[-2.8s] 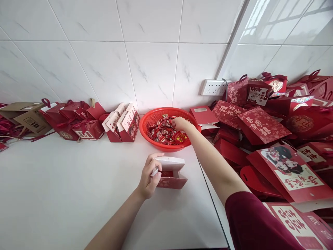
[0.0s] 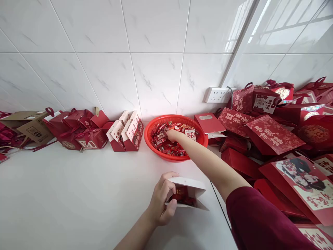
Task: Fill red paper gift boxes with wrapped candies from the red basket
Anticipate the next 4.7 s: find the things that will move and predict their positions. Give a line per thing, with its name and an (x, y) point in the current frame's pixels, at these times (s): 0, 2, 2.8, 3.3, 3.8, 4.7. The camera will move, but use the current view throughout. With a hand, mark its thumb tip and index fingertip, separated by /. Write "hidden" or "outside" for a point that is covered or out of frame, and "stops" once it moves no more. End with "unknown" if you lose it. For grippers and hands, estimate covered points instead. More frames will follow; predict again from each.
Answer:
red floral paper gift box: (186, 194) (174, 179) (176, 181) (175, 178) (177, 182) (176, 188)
left hand: (175, 199)/(175, 195) (167, 186)/(165, 182) (168, 181)/(168, 176) (168, 172)/(168, 171) (168, 174)/(170, 167) (175, 179)/(176, 180)

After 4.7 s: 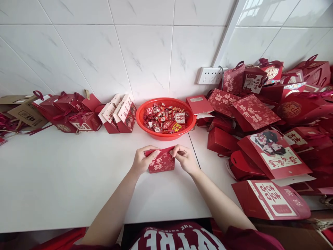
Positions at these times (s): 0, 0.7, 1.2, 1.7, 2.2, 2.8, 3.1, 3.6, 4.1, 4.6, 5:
red floral paper gift box: (161, 160) (129, 148) (102, 135) (106, 134) stops
red gift box with couple illustration: (273, 155) (273, 155) (273, 155) (273, 155) (273, 155) (273, 155) (273, 155) (273, 155) (273, 155) (233, 157) (190, 158)
left hand: (159, 151)/(161, 153) (117, 142)/(120, 142) (91, 133)/(96, 136) (96, 132)/(99, 135) (96, 132)/(100, 135) (99, 131)/(98, 130) (110, 138)/(86, 128) (153, 157)/(156, 147) (153, 157)/(156, 148) (152, 157)/(155, 149) (141, 151)/(144, 145)
right hand: (170, 152)/(173, 158) (172, 153)/(168, 155) (170, 164)/(164, 168) (170, 163)/(163, 167) (170, 162)/(163, 167) (169, 161)/(163, 165) (176, 164)/(170, 165) (285, 188)/(292, 178) (280, 170)/(281, 169) unknown

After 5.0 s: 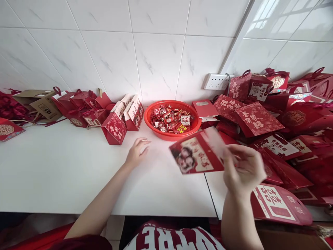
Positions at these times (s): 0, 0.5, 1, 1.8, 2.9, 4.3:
red gift box with couple illustration: (197, 153) (173, 153) (173, 149) (172, 148) (171, 152) (172, 149)
left hand: (148, 147)/(151, 143) (163, 149)/(165, 154) (161, 155)/(162, 157) (162, 159)/(164, 145) (170, 142)/(170, 146) (155, 145)/(171, 141)
right hand: (225, 151)/(232, 147) (183, 151)/(175, 152) (181, 154)/(176, 145) (181, 152)/(177, 142) (179, 147)/(172, 147) (186, 147)/(173, 143)

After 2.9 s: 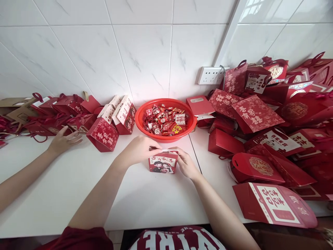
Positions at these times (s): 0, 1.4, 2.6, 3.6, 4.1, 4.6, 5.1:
red gift box with couple illustration: (163, 161) (164, 159) (162, 147) (163, 147) (164, 148) stops
red and gold wrapped candies: hidden hidden (174, 110) (171, 114) (161, 139) hidden hidden
left hand: (162, 149)/(162, 153) (146, 153)/(164, 147) (154, 142)/(154, 148) (157, 144)/(156, 145) (158, 149)/(160, 140) (156, 139)/(159, 135) (153, 117)/(151, 116)
right hand: (173, 153)/(166, 153) (180, 153)/(166, 148) (179, 107)/(176, 109) (170, 115)/(167, 113) (171, 134)/(167, 130) (169, 145)/(169, 144) (171, 147)/(169, 141)

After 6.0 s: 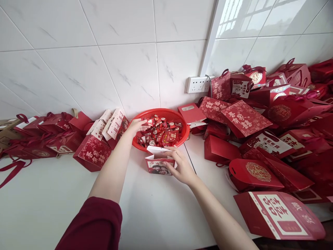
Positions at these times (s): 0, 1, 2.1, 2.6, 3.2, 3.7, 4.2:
red gift box with couple illustration: (160, 162) (160, 170) (159, 166) (159, 164) (160, 163) (158, 167) (163, 169)
handful of red wrapped candies: (144, 126) (160, 171) hidden hidden hidden hidden hidden
left hand: (148, 120)/(146, 121) (161, 179)/(166, 163) (144, 131)/(145, 128) (150, 123)/(148, 124) (148, 128)/(146, 127) (149, 115)/(150, 118) (164, 170)/(170, 168)
right hand: (166, 162)/(163, 155) (170, 176)/(164, 168) (172, 164)/(165, 164) (171, 162)/(165, 162) (172, 162)/(165, 160) (171, 167)/(163, 165) (169, 172)/(162, 160)

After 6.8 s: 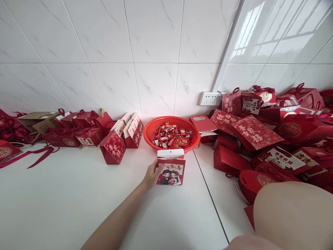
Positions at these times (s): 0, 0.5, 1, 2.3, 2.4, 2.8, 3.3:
red gift box with couple illustration: (171, 168) (173, 169) (174, 169) (174, 177) (171, 177) (127, 150) (129, 148)
left hand: (163, 164)/(166, 158) (173, 188)/(172, 165) (173, 185)/(171, 164) (167, 167)/(171, 167) (162, 168)/(165, 169) (119, 150)/(119, 142) (120, 152)/(120, 144)

